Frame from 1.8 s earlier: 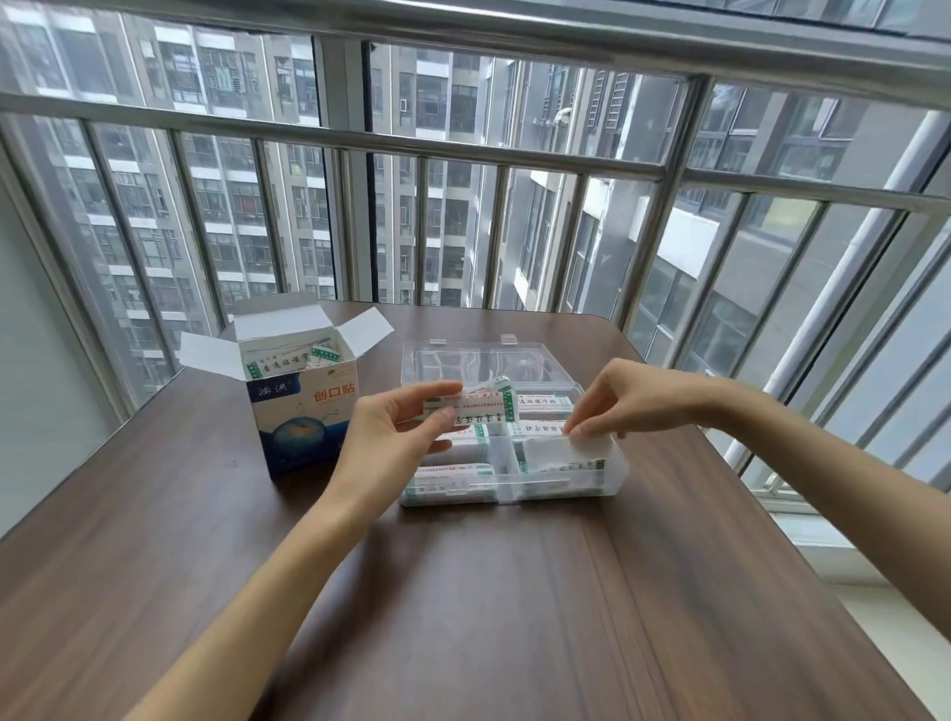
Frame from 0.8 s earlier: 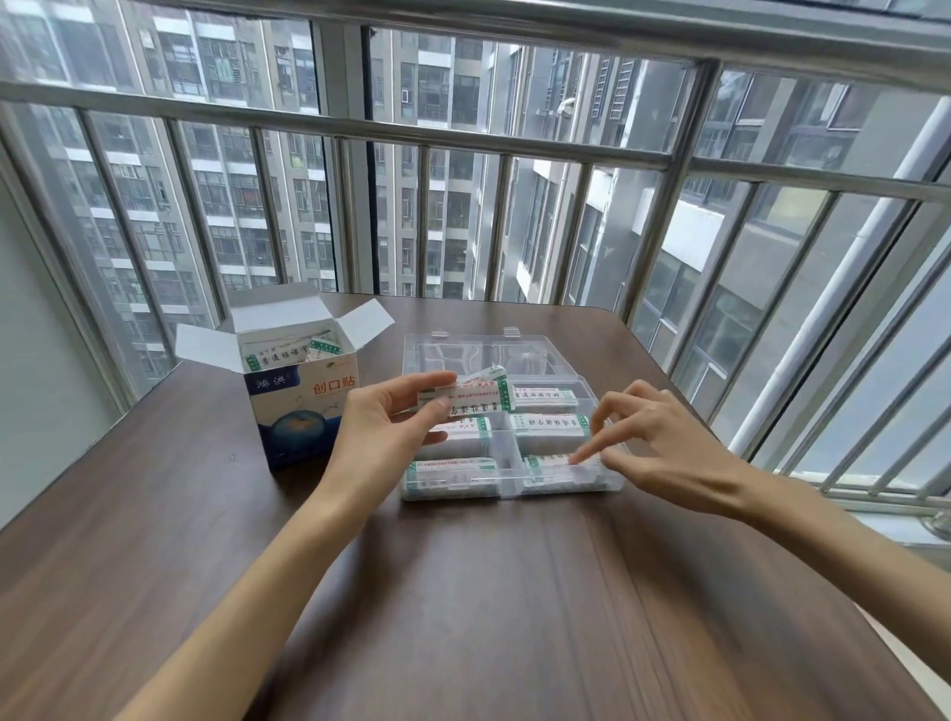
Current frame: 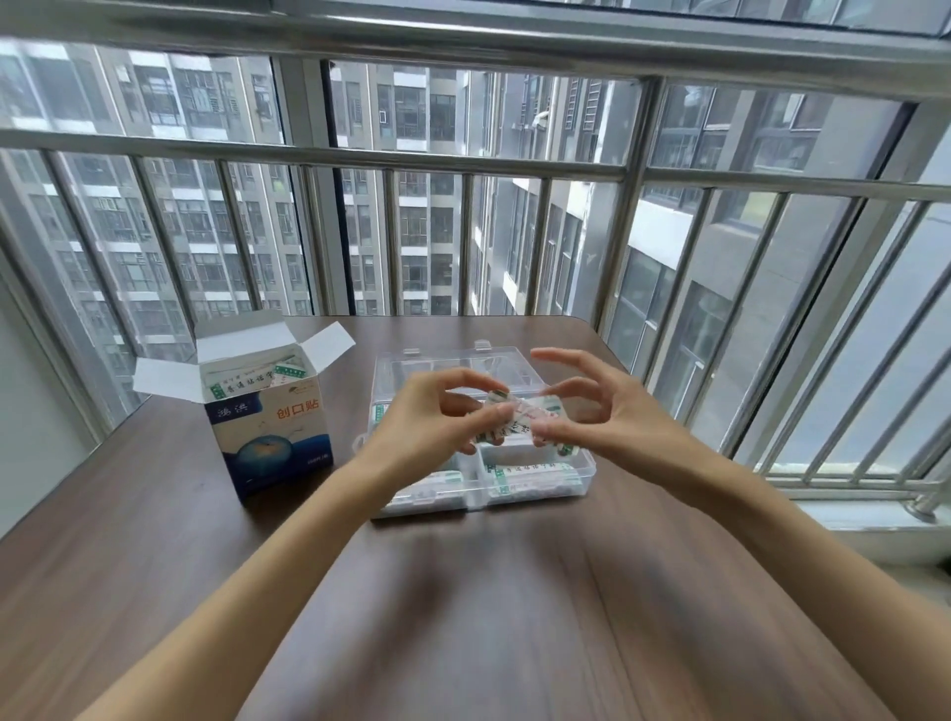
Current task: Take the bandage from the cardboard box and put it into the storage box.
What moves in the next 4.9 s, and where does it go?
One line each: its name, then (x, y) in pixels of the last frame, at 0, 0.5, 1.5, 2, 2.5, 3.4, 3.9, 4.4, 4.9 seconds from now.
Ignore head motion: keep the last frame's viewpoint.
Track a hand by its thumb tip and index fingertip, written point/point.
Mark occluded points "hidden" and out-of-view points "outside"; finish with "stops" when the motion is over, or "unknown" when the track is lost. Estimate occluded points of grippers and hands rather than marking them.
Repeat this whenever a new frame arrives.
bunch of white and green bandages: (525, 418) (521, 462) (541, 471) (538, 468) (531, 473) hidden hidden (530, 471) (530, 471)
bunch of white and green bandages: hidden hidden hidden hidden hidden (274, 421) (247, 452) (214, 375) (365, 386)
left hand: (515, 410)/(512, 397) (515, 446)/(517, 444) (536, 483)/(509, 445) (540, 484)/(504, 441) (525, 493)/(513, 452) (202, 405)/(220, 376) (164, 398)/(200, 381) (159, 369)/(200, 377) (255, 310)/(238, 280)
right hand: (529, 424)/(524, 359) (529, 456)/(534, 454) (570, 444)/(591, 460) (553, 454)/(583, 456) (561, 455)/(586, 457) (313, 410)/(292, 427) (280, 414)/(275, 434) (223, 387)/(225, 390) (376, 383)/(357, 394)

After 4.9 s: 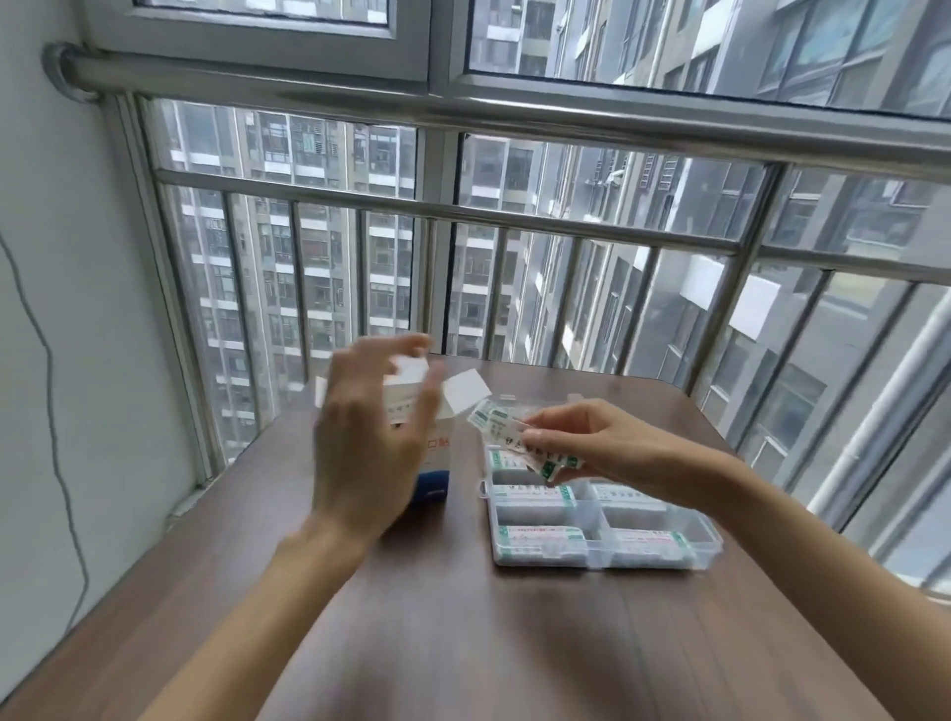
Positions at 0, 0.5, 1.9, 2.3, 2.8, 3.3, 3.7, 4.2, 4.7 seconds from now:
blue and cream cardboard bandage box: (422, 446) (422, 446) (422, 446) (401, 446) (415, 457) (402, 457) (407, 452) (406, 446) (407, 471)
bunch of white and green bandages: (522, 442) (660, 515) (655, 545) stops
white and green wrapped bandage: hidden hidden hidden hidden hidden hidden hidden (409, 464) (404, 375)
white and green wrapped bandages: hidden hidden hidden hidden hidden hidden hidden (413, 470) (407, 402)
left hand: (446, 363)/(424, 332) (636, 495)/(628, 493) (479, 382)/(464, 396) (363, 418)/(365, 429) (376, 421)/(389, 405) (375, 390)/(378, 393) (387, 407)/(394, 410) (378, 393)/(383, 391) (355, 391)/(362, 399)
right hand: (523, 438)/(499, 445) (670, 511)/(657, 505) (566, 420)/(558, 409) (441, 438)/(447, 441) (464, 494)/(467, 505) (436, 467)/(425, 476) (452, 481)/(442, 473) (431, 453)/(443, 452) (419, 391)/(407, 395)

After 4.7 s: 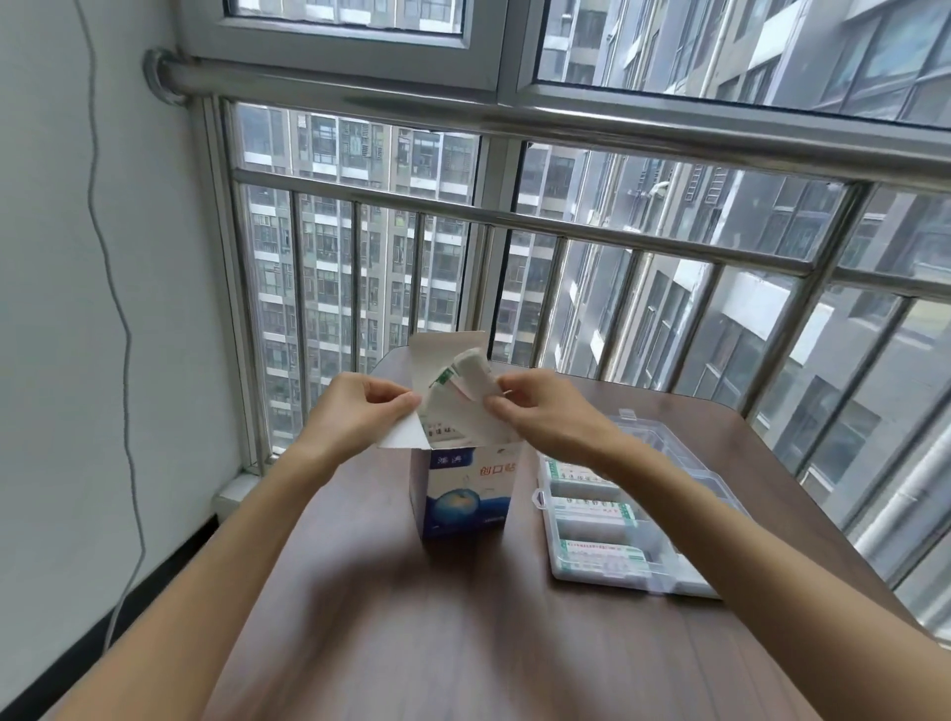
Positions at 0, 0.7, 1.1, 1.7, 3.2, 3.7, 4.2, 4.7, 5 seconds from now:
white and green wrapped bandage: (470, 378) (580, 393) (622, 477) (643, 459) (590, 424) (603, 547) (585, 546) (595, 558) hidden
white and green wrapped bandages: (471, 404) (588, 400) (633, 482) (658, 496) (617, 465) (692, 472) (627, 534) (602, 549) (603, 553)
left hand: (419, 390)/(423, 399) (506, 343)/(530, 430) (611, 475)/(618, 460) (619, 479)/(625, 469) (576, 454)/(576, 433) (592, 521)/(596, 525) (582, 511)/(595, 529) (584, 530)/(596, 536) (589, 533)/(599, 530)
right hand: (484, 395)/(470, 398) (579, 402)/(563, 382) (654, 480)/(626, 444) (656, 486)/(659, 461) (628, 460)/(619, 475) (703, 462)/(657, 470) (635, 519)/(635, 520) (603, 545)/(600, 531) (578, 540)/(602, 532)

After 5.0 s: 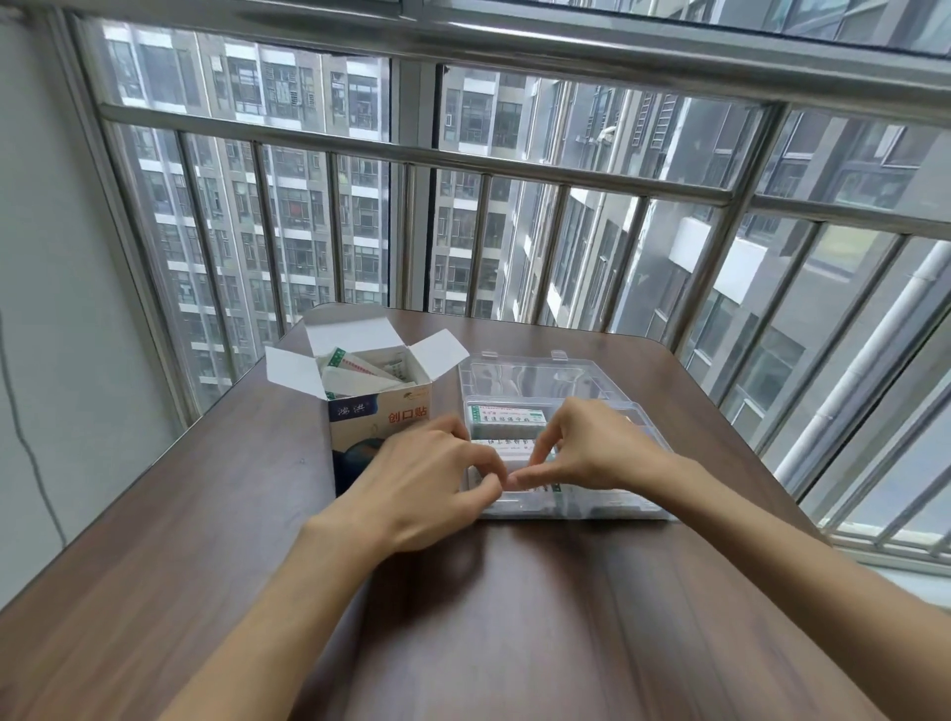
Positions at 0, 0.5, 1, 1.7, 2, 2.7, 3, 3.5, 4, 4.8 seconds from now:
blue and cream cardboard bandage box: (376, 413) (376, 413) (376, 413) (351, 418) stops
bunch of white and green bandages: (361, 375) (361, 375) (361, 375) (366, 385) (368, 331) (520, 417) (543, 422) (524, 433) (524, 436) (520, 469)
left hand: (503, 471)/(517, 468) (506, 458)/(520, 455) (318, 355)/(244, 367) (313, 363)/(319, 389) (290, 349)/(315, 370) (501, 407)/(516, 400) (521, 417)/(524, 401) (495, 415)/(513, 407) (496, 412)/(510, 405) (514, 461)/(517, 452)
right hand: (495, 480)/(522, 470) (545, 484)/(563, 478) (389, 351)/(376, 349) (386, 402)/(386, 401) (369, 371)/(369, 377) (559, 406)/(532, 382) (556, 411)/(559, 383) (550, 437)/(534, 423) (562, 439)/(522, 438) (529, 467)/(511, 450)

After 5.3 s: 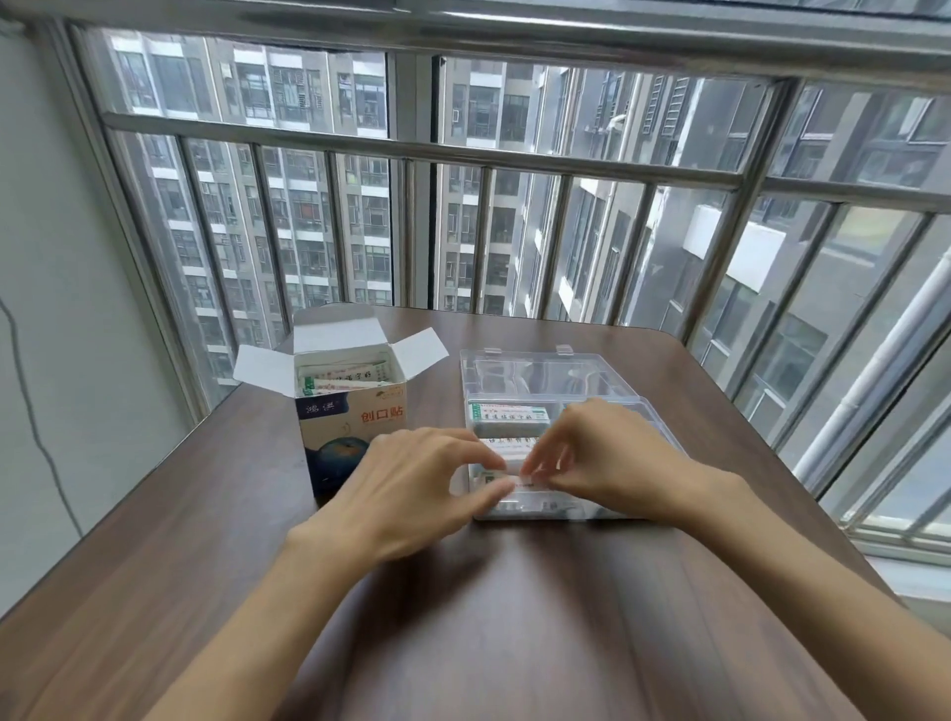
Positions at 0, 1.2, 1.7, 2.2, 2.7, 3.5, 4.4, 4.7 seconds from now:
blue and cream cardboard bandage box: (349, 418) (349, 418) (349, 418) (357, 398) (357, 397) (347, 425) stops
bunch of white and green bandages: hidden hidden hidden (352, 410) (361, 412) (389, 344) (554, 395) (558, 413)
left hand: (521, 479)/(510, 460) (513, 500)/(499, 471) (287, 345)/(200, 333) (315, 374)/(328, 350) (319, 373)/(327, 359) (232, 320)/(192, 322) (501, 394)/(526, 401) (513, 414)/(532, 417)
right hand: (526, 474)/(514, 474) (557, 483)/(586, 485) (391, 414)/(382, 354) (383, 400)/(363, 388) (373, 425)/(388, 422) (385, 352)/(364, 355) (570, 389)/(559, 385) (568, 392)/(562, 385)

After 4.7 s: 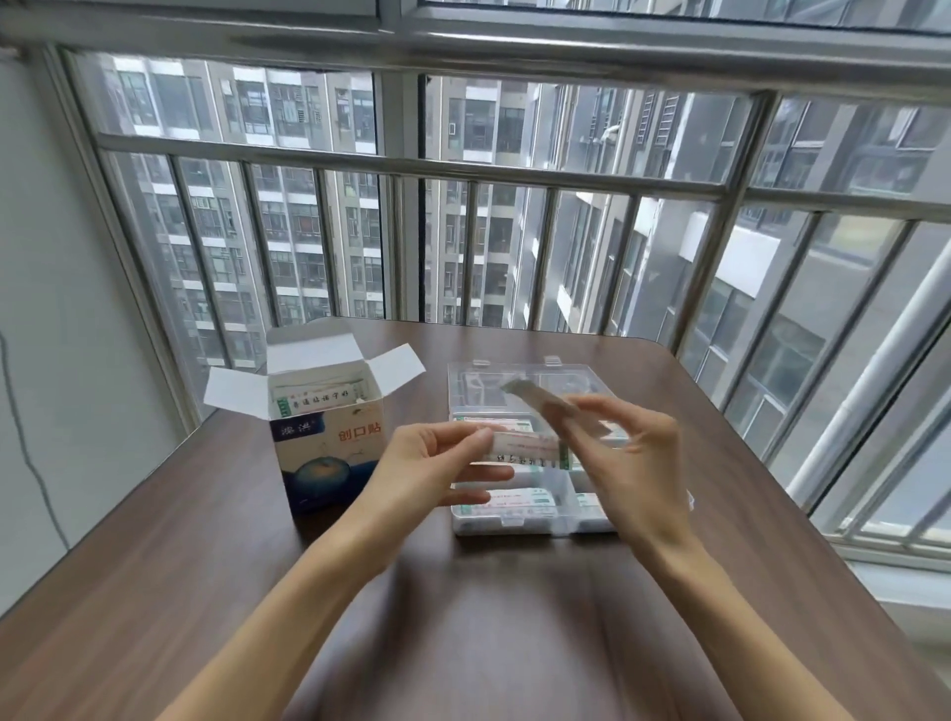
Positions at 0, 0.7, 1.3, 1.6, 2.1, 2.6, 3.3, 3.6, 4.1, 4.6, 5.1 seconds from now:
blue and cream cardboard bandage box: (327, 440) (327, 440) (327, 440) (327, 440) (327, 440) (327, 440) (344, 411) (341, 429) (325, 424) (321, 424) (330, 428)
bunch of white and green bandages: (535, 427) (539, 416) (625, 483) (612, 500) (616, 503) stops
bunch of white and green bandages: hidden hidden hidden hidden hidden hidden hidden hidden hidden (330, 449) (326, 418)
left hand: (492, 428)/(512, 431) (520, 419)/(533, 405) (611, 461)/(609, 453) (634, 508)/(600, 484) (622, 511)/(615, 481) (625, 466)/(612, 426) (276, 413)/(305, 388) (272, 392)/(298, 386) (286, 416)/(292, 396) (273, 418)/(298, 368) (272, 407)/(298, 363)
right hand: (545, 405)/(540, 398) (587, 356)/(547, 365) (637, 479)/(622, 464) (627, 489)/(612, 489) (662, 484)/(681, 487) (632, 474)/(668, 467) (383, 449)/(380, 458) (353, 436)/(327, 396) (361, 446)/(372, 458) (339, 466)/(368, 472) (320, 417)/(351, 440)

